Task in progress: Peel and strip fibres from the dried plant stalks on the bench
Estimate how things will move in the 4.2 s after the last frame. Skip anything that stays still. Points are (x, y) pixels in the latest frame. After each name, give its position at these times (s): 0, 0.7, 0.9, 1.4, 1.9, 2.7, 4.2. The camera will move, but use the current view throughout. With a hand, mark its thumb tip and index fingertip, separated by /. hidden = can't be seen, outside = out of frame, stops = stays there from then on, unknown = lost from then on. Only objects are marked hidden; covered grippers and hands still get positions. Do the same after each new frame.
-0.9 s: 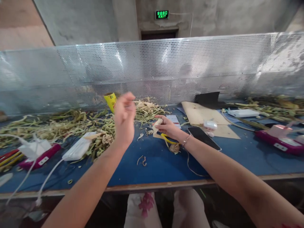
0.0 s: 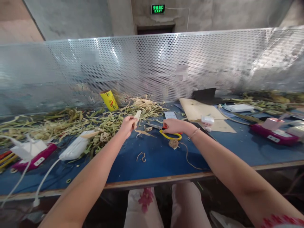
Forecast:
pale dried husk strip: (137, 118) (135, 116) (131, 114) (123, 116) (131, 120) (139, 123) (136, 130)
scissors with yellow and red handles: (164, 130) (159, 129) (159, 129) (159, 129) (164, 131) (161, 124) (158, 129)
ball of brown twine: (174, 144) (171, 145) (157, 132) (147, 116) (145, 122) stops
left hand: (137, 120)/(134, 119) (136, 116)/(133, 116) (132, 115)/(128, 116) (123, 116)/(119, 117) (133, 119)/(131, 117) (140, 121)/(138, 121) (140, 120)/(139, 119)
right hand: (163, 132)/(165, 129) (172, 148)/(170, 146) (156, 133)/(159, 132) (145, 120)/(148, 119) (168, 135)/(167, 130) (157, 124)/(161, 122) (156, 129)/(160, 126)

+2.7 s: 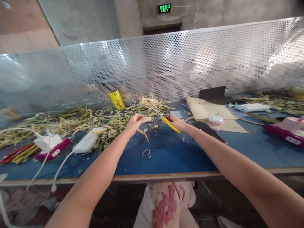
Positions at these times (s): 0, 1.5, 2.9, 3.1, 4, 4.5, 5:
pale dried husk strip: (144, 121) (141, 127) (142, 123) stops
scissors with yellow and red handles: (166, 120) (163, 125) (170, 126) stops
right hand: (162, 122)/(167, 120) (161, 127)/(165, 124) (168, 129)/(172, 126) (168, 129)/(172, 126) stops

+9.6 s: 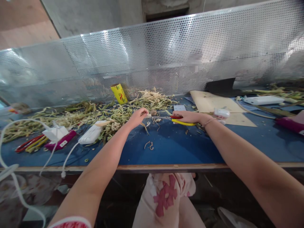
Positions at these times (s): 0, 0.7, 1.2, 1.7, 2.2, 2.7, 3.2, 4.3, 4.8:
pale dried husk strip: (148, 117) (148, 117) (148, 117) (148, 117) (148, 117) (144, 112) (144, 112) (142, 112) (150, 118)
scissors with yellow and red handles: (173, 118) (174, 119) (174, 119) (174, 119) (174, 119) (173, 117) (163, 128) (164, 125) (168, 129)
left hand: (147, 114)/(148, 114) (147, 114)/(148, 115) (147, 114)/(148, 115) (147, 114)/(148, 115) (147, 115)/(148, 115) (142, 109)/(143, 110) (144, 111)/(145, 110) (145, 107)/(141, 108) (154, 113)/(151, 114)
right hand: (173, 122)/(176, 120) (173, 122)/(178, 119) (173, 122)/(177, 120) (173, 122)/(177, 120) (174, 123)/(178, 120) (171, 121)/(177, 118) (163, 132)/(166, 128) (158, 117)/(163, 119) (153, 112)/(156, 116)

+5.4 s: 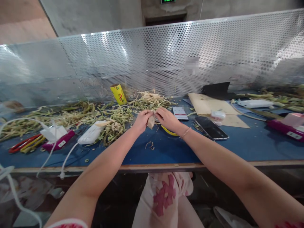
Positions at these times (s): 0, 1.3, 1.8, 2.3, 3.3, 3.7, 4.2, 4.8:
pale dried husk strip: (151, 120) (154, 118) (156, 117) (157, 119) (156, 116) (157, 119) (157, 116) (156, 113)

